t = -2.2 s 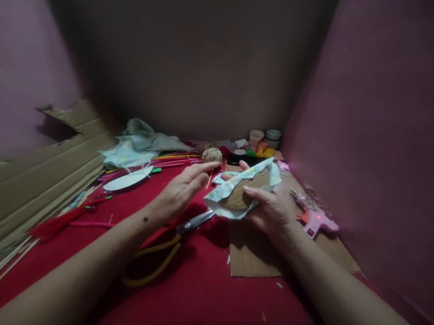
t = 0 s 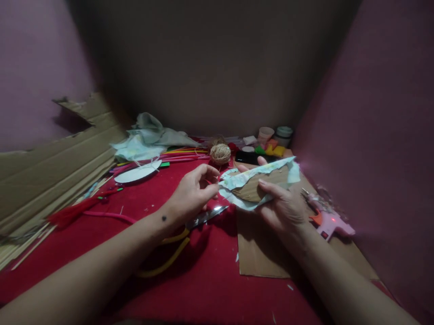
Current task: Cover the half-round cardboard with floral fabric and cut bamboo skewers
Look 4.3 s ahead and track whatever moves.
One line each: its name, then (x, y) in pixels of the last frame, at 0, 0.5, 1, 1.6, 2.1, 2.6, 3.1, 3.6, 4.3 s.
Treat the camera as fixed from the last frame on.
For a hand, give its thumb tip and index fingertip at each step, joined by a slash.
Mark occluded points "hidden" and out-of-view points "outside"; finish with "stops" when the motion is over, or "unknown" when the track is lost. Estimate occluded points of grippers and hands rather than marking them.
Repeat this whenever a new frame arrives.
half-round cardboard with floral fabric: (258, 184) (258, 185) (258, 184) (259, 183) (263, 182) (261, 183) outside outside (287, 162)
pink hot glue gun: (329, 221) (329, 221) (329, 221) (329, 221) (329, 221) (329, 221) (335, 223) (279, 203) (211, 178)
left hand: (221, 186)/(220, 178) (221, 186)/(223, 189) (224, 181)/(221, 184) (222, 187)/(221, 190) (229, 184)/(226, 186) (228, 184)/(228, 173) (325, 230)/(318, 214) unknown

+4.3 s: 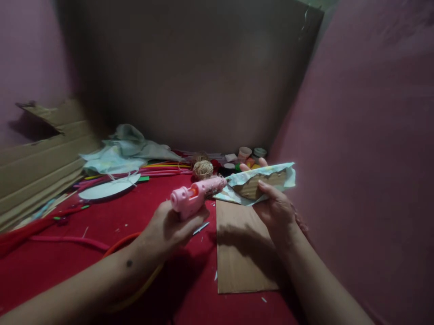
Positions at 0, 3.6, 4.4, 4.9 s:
half-round cardboard with floral fabric: (260, 182) (254, 190) (260, 186) (306, 180)
pink hot glue gun: (195, 196) (203, 204) (214, 215) (252, 225)
left hand: (212, 214)/(203, 221) (214, 221)/(215, 204) (219, 227)/(228, 203) (238, 233)/(236, 232)
right hand: (259, 181)/(262, 157) (253, 189)/(253, 166) (264, 183)/(265, 160) (306, 176)/(315, 148)

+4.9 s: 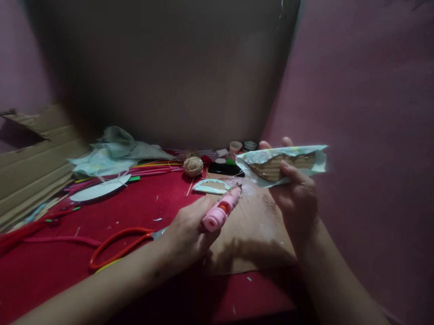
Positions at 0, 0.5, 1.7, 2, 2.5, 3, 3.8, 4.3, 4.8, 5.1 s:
half-round cardboard with floral fabric: (281, 166) (270, 168) (245, 189) (239, 193) (234, 197) stops
pink hot glue gun: (222, 209) (237, 219) (243, 245) (242, 255) stops
left hand: (220, 221)/(219, 220) (225, 230)/(227, 222) (224, 253)/(225, 240) (201, 194)/(204, 201) (200, 199)/(198, 205) (199, 200)/(201, 205) (203, 203)/(207, 200) (200, 202)/(205, 203) (203, 199)/(198, 200) (206, 199)/(203, 205)
right hand: (281, 162)/(289, 135) (269, 167)/(273, 141) (246, 186)/(246, 162) (239, 190)/(242, 164) (228, 197)/(234, 169) (225, 199)/(232, 168) (233, 193)/(238, 168) (231, 194)/(234, 170) stops

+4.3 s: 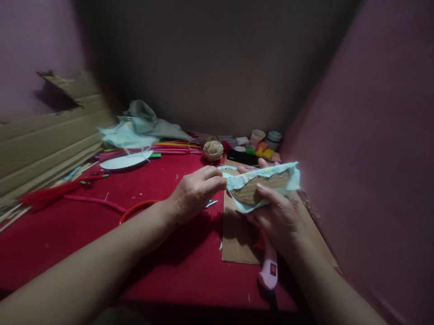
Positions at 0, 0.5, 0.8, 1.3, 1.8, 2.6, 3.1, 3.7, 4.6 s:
left hand: (222, 186)/(227, 188) (225, 183)/(220, 184) (230, 184)/(226, 190) (227, 187)/(229, 186) (230, 188)/(230, 185) (226, 190)/(228, 194) (234, 188)/(228, 182) (235, 187)/(227, 185) (238, 197)/(237, 203)
right hand: (258, 183)/(262, 158) (259, 184)/(262, 157) (258, 186)/(261, 158) (260, 184)/(261, 157) (259, 186)/(259, 158) (258, 186)/(259, 158) (259, 187)/(259, 157) (257, 188)/(258, 158) (252, 187)/(252, 160)

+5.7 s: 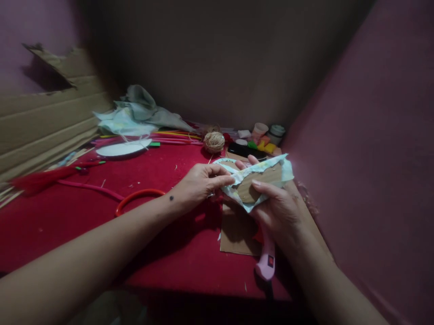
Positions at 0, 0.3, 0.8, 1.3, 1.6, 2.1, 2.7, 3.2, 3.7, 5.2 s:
half-round cardboard with floral fabric: (258, 181) (259, 181) (262, 180) (265, 180) (265, 179) (302, 168) (310, 162) (300, 168) (284, 171) (248, 166)
pink hot glue gun: (267, 243) (267, 243) (267, 243) (267, 243) (267, 243) (267, 243) (258, 217) (277, 209) (269, 230) (269, 230)
left hand: (237, 180)/(234, 183) (233, 187)/(236, 178) (234, 184)/(235, 170) (234, 192)/(243, 181) (238, 195)/(247, 187) (259, 221)/(243, 218) (241, 225)/(249, 196) (262, 216)/(269, 197) (245, 216)/(248, 212) (234, 156)/(232, 159)
right hand: (253, 181)/(254, 152) (255, 180)/(255, 153) (257, 179)/(259, 152) (257, 180)/(260, 153) (256, 180)/(259, 152) (295, 165)/(307, 138) (304, 161)/(315, 135) (299, 166)/(298, 139) (282, 175)/(276, 145) (244, 189)/(237, 160)

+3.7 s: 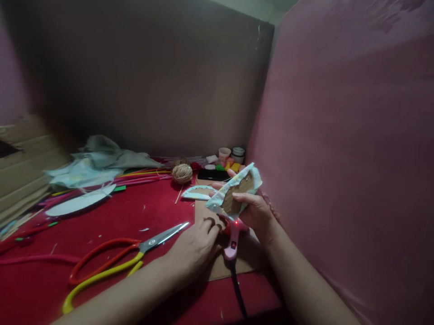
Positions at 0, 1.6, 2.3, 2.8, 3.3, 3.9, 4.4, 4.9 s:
half-round cardboard with floral fabric: (237, 191) (206, 194) (207, 196) (208, 199) (211, 206) (210, 192) (217, 192) (213, 192)
left hand: (217, 241)/(221, 235) (194, 188)/(194, 191) (193, 189)/(198, 188) (194, 195)/(196, 197) (198, 199)/(202, 196) (196, 193)/(197, 192) (205, 200)/(207, 196) (203, 200)/(204, 200)
right hand: (234, 195)/(228, 171) (201, 217)/(196, 191) (218, 216)/(203, 194) (212, 217)/(203, 202) (234, 191)/(207, 194) (199, 214)/(197, 189) (216, 194)/(208, 185) (212, 202)/(206, 192)

